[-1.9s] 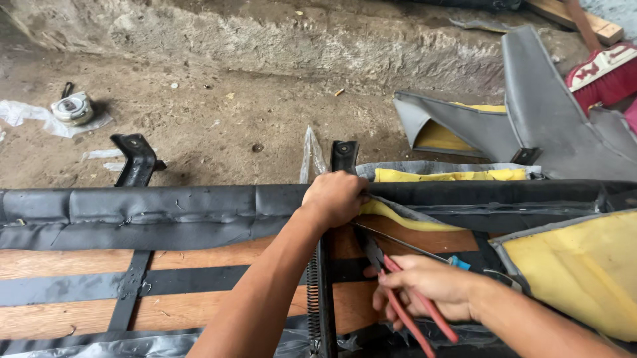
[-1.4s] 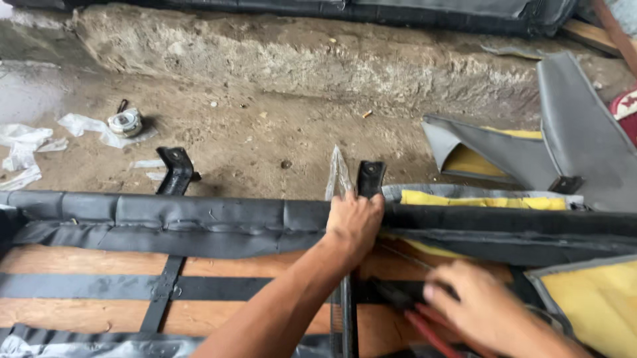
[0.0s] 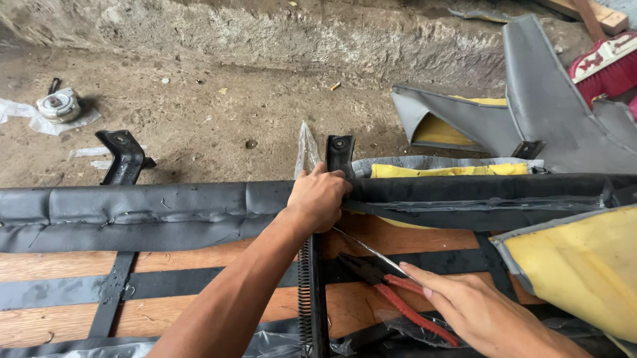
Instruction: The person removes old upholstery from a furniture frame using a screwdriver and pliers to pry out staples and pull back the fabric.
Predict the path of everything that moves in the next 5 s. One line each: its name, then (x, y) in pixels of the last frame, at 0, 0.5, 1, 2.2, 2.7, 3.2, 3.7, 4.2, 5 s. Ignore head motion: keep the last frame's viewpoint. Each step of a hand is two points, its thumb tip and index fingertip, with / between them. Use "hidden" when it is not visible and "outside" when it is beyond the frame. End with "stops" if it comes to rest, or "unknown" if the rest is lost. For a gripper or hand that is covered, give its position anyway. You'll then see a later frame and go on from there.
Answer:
long blue-handled screwdriver: (413, 275) (426, 254) (426, 259) (450, 290) (442, 278) (442, 278) (430, 275) (484, 271) (484, 271)
gray upholstery strip with yellow foam backing: (388, 218) (392, 216) (392, 216) (379, 198) (372, 190) (377, 187) (384, 197) stops
left hand: (332, 205)/(347, 196) (333, 206)/(346, 195) (332, 207)/(345, 196) (344, 184)/(353, 173) (344, 183)/(353, 171) (343, 176)/(356, 164) (341, 177)/(347, 167) (345, 174)/(343, 166) (339, 177)/(349, 164)
right hand: (425, 293)/(406, 263) (431, 262)/(405, 235) (423, 268)/(396, 241) (453, 276)/(451, 253) (381, 210)/(397, 202) (391, 197)/(404, 198) (403, 267)/(408, 253) (399, 314)/(408, 272) (407, 289)/(399, 279)

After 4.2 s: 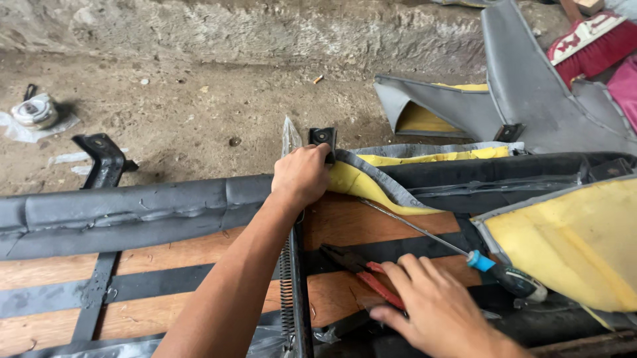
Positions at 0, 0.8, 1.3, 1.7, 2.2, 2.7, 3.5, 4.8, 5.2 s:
red-handled pliers: (373, 276) (378, 272) (369, 257) (352, 252) (353, 254) (427, 237) (397, 299) stops
long blue-handled screwdriver: (458, 251) (458, 251) (458, 251) (458, 251) (458, 251) (451, 249) (443, 248) (464, 277) (474, 270)
left hand: (326, 167)/(325, 159) (321, 169)/(330, 157) (322, 166)/(329, 151) (324, 169)/(329, 158) (324, 167)/(331, 154) (335, 173)/(338, 155) (366, 204)/(350, 211) (396, 244)/(394, 204) (398, 263)/(385, 257)
right hand: (380, 299)/(389, 258) (387, 275)/(381, 266) (379, 229)/(358, 235) (360, 232)/(332, 238) (345, 225)/(337, 242) (413, 259)/(415, 245) (437, 252)/(441, 237) (466, 288)/(455, 255) (470, 271)/(454, 241)

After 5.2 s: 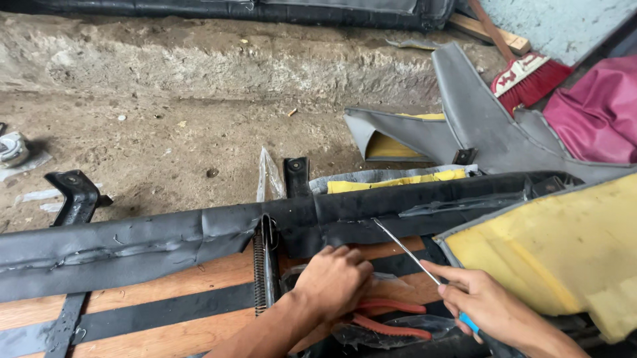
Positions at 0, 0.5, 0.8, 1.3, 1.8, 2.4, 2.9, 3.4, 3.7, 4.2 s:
red-handled pliers: (373, 315) (373, 315) (373, 315) (373, 315) (373, 315) (373, 315) (373, 315) (341, 309) (328, 313) hidden
long blue-handled screwdriver: (441, 286) (431, 276) (446, 291) (413, 289) (414, 290) (403, 277) (421, 262) (431, 245) stops
left hand: (369, 285)/(357, 279) (343, 256)/(341, 227) (337, 267)/(345, 235) (338, 266)/(345, 235) (336, 267)/(348, 230) (338, 269)/(340, 236) (357, 273)/(342, 245) (242, 185)/(238, 192) (237, 196)/(231, 207) (238, 199)/(231, 209)
right hand: (436, 287)/(421, 260) (452, 295)/(422, 254) (440, 289)/(424, 273) (406, 288)/(389, 264) (398, 279)/(378, 260) (419, 286)/(385, 251) (419, 266)/(400, 245) (347, 315)/(343, 284) (338, 310)/(332, 298) (338, 306)/(336, 297)

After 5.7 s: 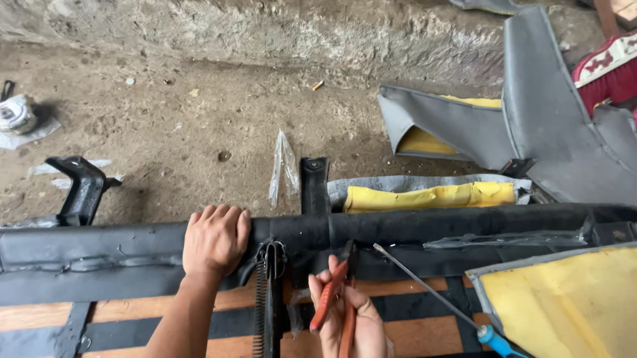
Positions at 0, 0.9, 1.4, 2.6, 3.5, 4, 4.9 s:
red-handled pliers: (338, 293) (355, 308) (357, 302) (449, 273) (432, 310) (423, 323) (360, 334)
long blue-handled screwdriver: (463, 316) (463, 316) (463, 316) (463, 316) (463, 316) (463, 316) (495, 354)
right hand: (349, 288)/(335, 257) (348, 312)/(321, 298) (368, 284)/(339, 272) (444, 278)/(436, 278) (451, 316)/(448, 301) (406, 332)/(409, 321) (464, 356)/(461, 330)

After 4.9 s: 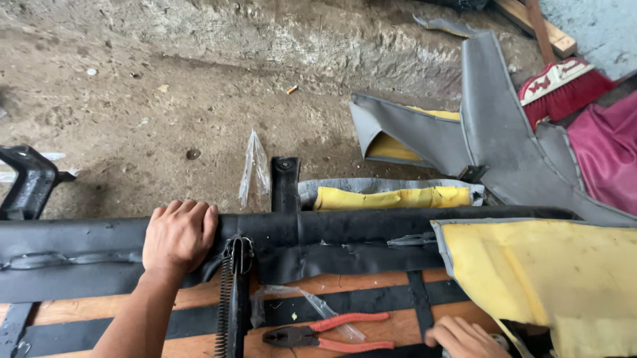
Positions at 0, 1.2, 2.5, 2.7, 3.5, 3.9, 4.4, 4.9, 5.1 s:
long blue-handled screwdriver: (456, 349) (390, 244) (437, 306) (437, 306) (437, 306) (437, 306) (384, 318) outside outside
black upholstered seat frame with plywood base: (223, 318) (220, 326) (215, 334) (218, 325) (213, 330) stops
left hand: (213, 209)/(204, 219) (317, 237)/(306, 210) (326, 266)/(300, 216) (303, 267)/(310, 250) (341, 294)/(334, 262) (343, 294)/(339, 265) (343, 294)/(342, 263) (340, 303)/(345, 266) (338, 305)/(346, 267)
right hand: (428, 353)/(426, 328) (361, 229)/(376, 204) (359, 281)/(362, 258) (364, 264)/(365, 255) (368, 279)/(364, 268) (381, 268)/(375, 261) (385, 322)/(378, 290) (369, 348)/(347, 329) outside/(341, 343)

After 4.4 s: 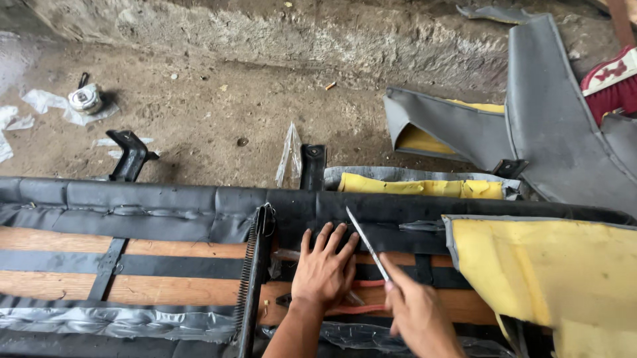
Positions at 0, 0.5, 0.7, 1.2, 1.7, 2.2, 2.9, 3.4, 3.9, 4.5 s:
long blue-handled screwdriver: (390, 284) (366, 327) (370, 321) (368, 320) (386, 316) (388, 309) (388, 324) (390, 333) (391, 325) (403, 327)
right hand: (389, 286)/(386, 260) (377, 311)/(361, 298) (369, 334)/(354, 307) (358, 329)/(356, 302) (395, 330)/(387, 304) (388, 327)/(380, 302) (396, 343)/(380, 317) (406, 349)/(386, 326) (399, 337)/(385, 316) (417, 341)/(403, 320)

